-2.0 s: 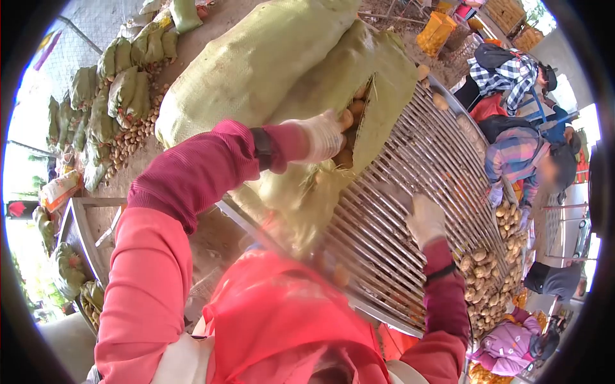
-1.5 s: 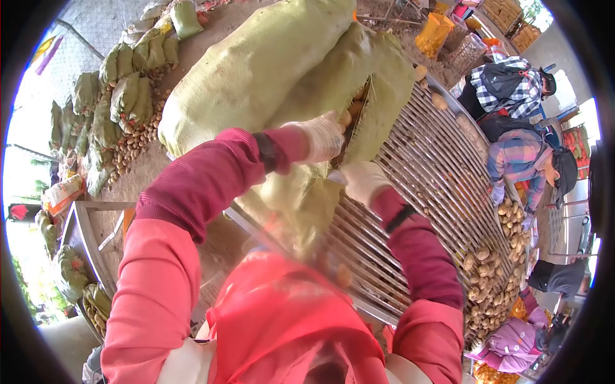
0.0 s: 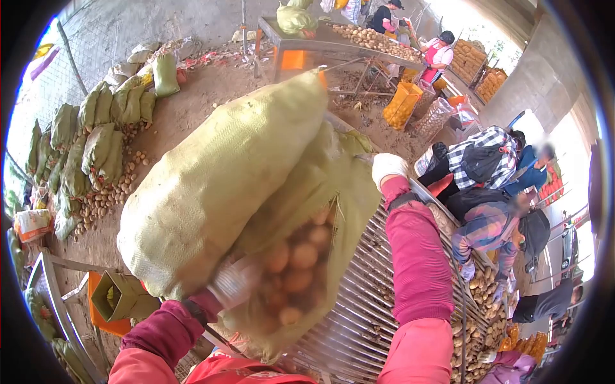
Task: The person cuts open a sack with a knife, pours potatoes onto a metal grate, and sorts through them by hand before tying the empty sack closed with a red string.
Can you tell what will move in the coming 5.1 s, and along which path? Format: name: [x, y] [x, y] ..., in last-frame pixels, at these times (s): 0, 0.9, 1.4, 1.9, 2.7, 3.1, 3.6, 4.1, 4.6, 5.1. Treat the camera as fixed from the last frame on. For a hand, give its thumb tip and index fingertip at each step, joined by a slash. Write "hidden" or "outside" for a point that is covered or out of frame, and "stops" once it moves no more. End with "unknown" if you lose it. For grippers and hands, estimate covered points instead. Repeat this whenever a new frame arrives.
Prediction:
green woven sack: [293, 235] [293, 239] [289, 240] [288, 239] [292, 245] [289, 242] [284, 246] [295, 251] [295, 247] [304, 238]
knife: [370, 159] [365, 166] [364, 165] [361, 174] [368, 190] [363, 184] [364, 191] [368, 236] [365, 214] [381, 199]
right hand: [380, 169]/[381, 169] [381, 172]/[382, 171] [382, 174]/[384, 173] [377, 179]/[378, 176] [389, 196]/[390, 192] [381, 187]/[382, 187] [378, 196]/[380, 190] [382, 245]/[387, 237] [384, 217]/[385, 217] [386, 219]/[390, 214]

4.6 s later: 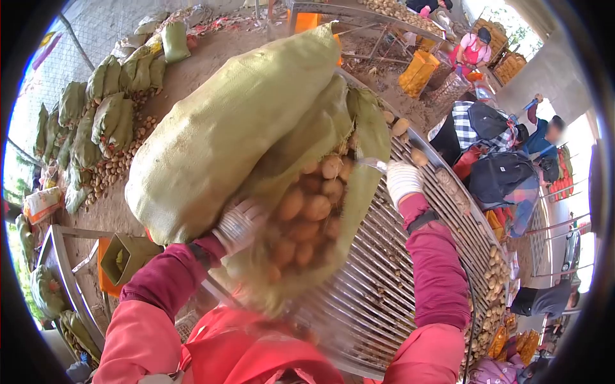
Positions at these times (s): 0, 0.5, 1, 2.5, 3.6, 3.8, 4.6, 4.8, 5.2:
green woven sack: [303, 192] [312, 183] [305, 183] [305, 177] stops
knife: [376, 165] [392, 150] [361, 134] [359, 128] hidden hidden [361, 129] [362, 123] hidden
right hand: [394, 169]/[395, 170] [396, 171]/[400, 166] [365, 133]/[364, 138] [362, 121]/[356, 125] [353, 125]/[355, 123] [355, 138]/[358, 143] [361, 129]/[358, 135] [360, 126]/[359, 130] [368, 133]/[372, 134]

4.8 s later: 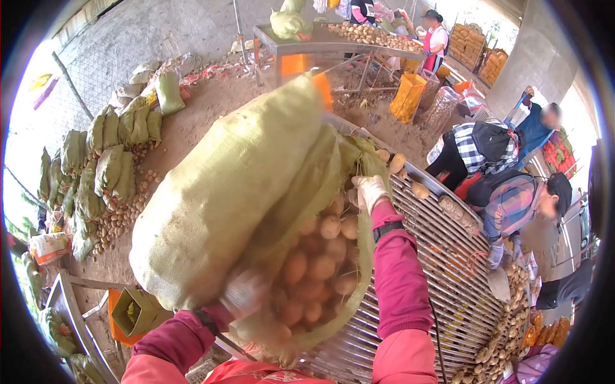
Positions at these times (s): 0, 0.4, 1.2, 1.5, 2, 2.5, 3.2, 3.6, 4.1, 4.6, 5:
green woven sack: [306, 240] [305, 237] [303, 229] [307, 228] [303, 237] [303, 267] [293, 313] [300, 316] [296, 318] [299, 307] [310, 284]
knife: [357, 173] hidden hidden hidden hidden [407, 339] outside outside outside outside outside
left hand: [262, 291]/[264, 286] [263, 291]/[265, 287] [260, 291]/[264, 287] [262, 290]/[266, 285] [259, 291]/[262, 288] [262, 291]/[264, 286] [262, 286]/[267, 280] [259, 284]/[266, 278] [260, 284]/[266, 277] [259, 285]/[265, 280] [257, 281]/[261, 274]
right hand: [355, 177]/[354, 181] [364, 182]/[367, 182] [339, 158]/[340, 162] [353, 149]/[353, 152] [351, 172]/[347, 171] [415, 341]/[414, 345] outside outside outside outside outside

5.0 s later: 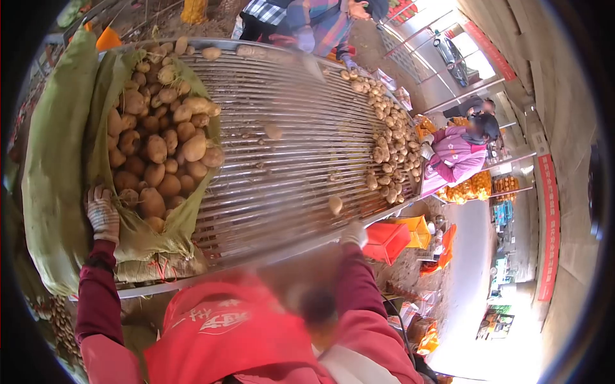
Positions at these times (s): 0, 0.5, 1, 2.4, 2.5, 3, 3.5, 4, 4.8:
green woven sack: [144, 168] [142, 196] [134, 194] [107, 176] [105, 175] [121, 182] [121, 167] [123, 161] [125, 161]
load of potatoes: [161, 139] [161, 139] [161, 139] [161, 139] [161, 139] [175, 121] [182, 124] [183, 132] [179, 125]
left hand: [107, 200]/[106, 191] [109, 199]/[108, 190] [109, 198]/[109, 190] [130, 272]/[125, 266] [134, 283]/[128, 276] [122, 267]/[124, 266] [111, 263]/[111, 264] [117, 257]/[120, 254] [121, 263]/[116, 260]
right hand: [348, 227]/[350, 222] [287, 252]/[281, 246] [218, 240]/[218, 218] [134, 225]/[133, 219] [136, 226]/[132, 218] [157, 214]/[167, 214] [157, 220]/[159, 219] [170, 241]/[167, 226] [168, 240]/[167, 226]

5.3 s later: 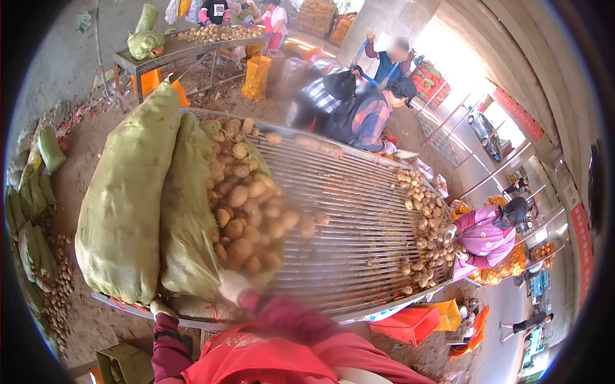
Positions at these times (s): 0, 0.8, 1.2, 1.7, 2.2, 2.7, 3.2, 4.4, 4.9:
green woven sack: [190, 211] [193, 211] [192, 211] [188, 211] [232, 220] [228, 225] [227, 226] [236, 210] [256, 203]
load of potatoes: [245, 200] [246, 200] [245, 201] [251, 200] [299, 189] [294, 197] [282, 200] [305, 203] [324, 199]
left hand: [171, 303]/[164, 298] [169, 299]/[161, 292] [167, 299]/[161, 295] [150, 287]/[157, 283] [234, 303]/[235, 303] [221, 299]/[219, 300] [213, 287]/[205, 281] [212, 297]/[208, 296] [202, 291]/[200, 285]
right hand: [220, 286]/[221, 275] [219, 286]/[219, 272] [219, 286]/[220, 275] [220, 285]/[221, 282] [295, 264]/[294, 264] [292, 267]/[291, 264] [289, 267]/[297, 265] [291, 268]/[297, 266] [306, 261]/[306, 262]

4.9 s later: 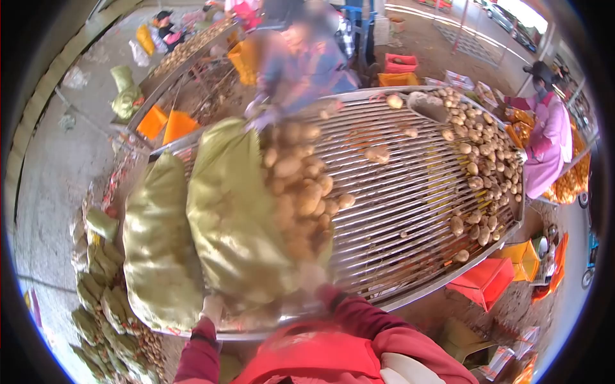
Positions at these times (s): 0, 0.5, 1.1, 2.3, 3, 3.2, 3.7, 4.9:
green woven sack: [235, 216] [258, 208] [398, 150] [114, 314] [229, 289] [277, 286] [199, 256] [210, 316]
load of potatoes: [300, 187] [328, 173] [221, 233] stops
left hand: [219, 308]/[219, 303] [244, 286]/[247, 290] [402, 258]/[403, 253] [138, 374]/[151, 352] [217, 293]/[197, 258] [254, 274]/[246, 249] [151, 221]/[150, 212] [206, 331]/[212, 301]
right hand: [292, 269]/[298, 267] [324, 261]/[320, 259] [417, 251]/[437, 223] [177, 313]/[176, 298] [271, 352]/[274, 325] [336, 371]/[366, 348] unknown

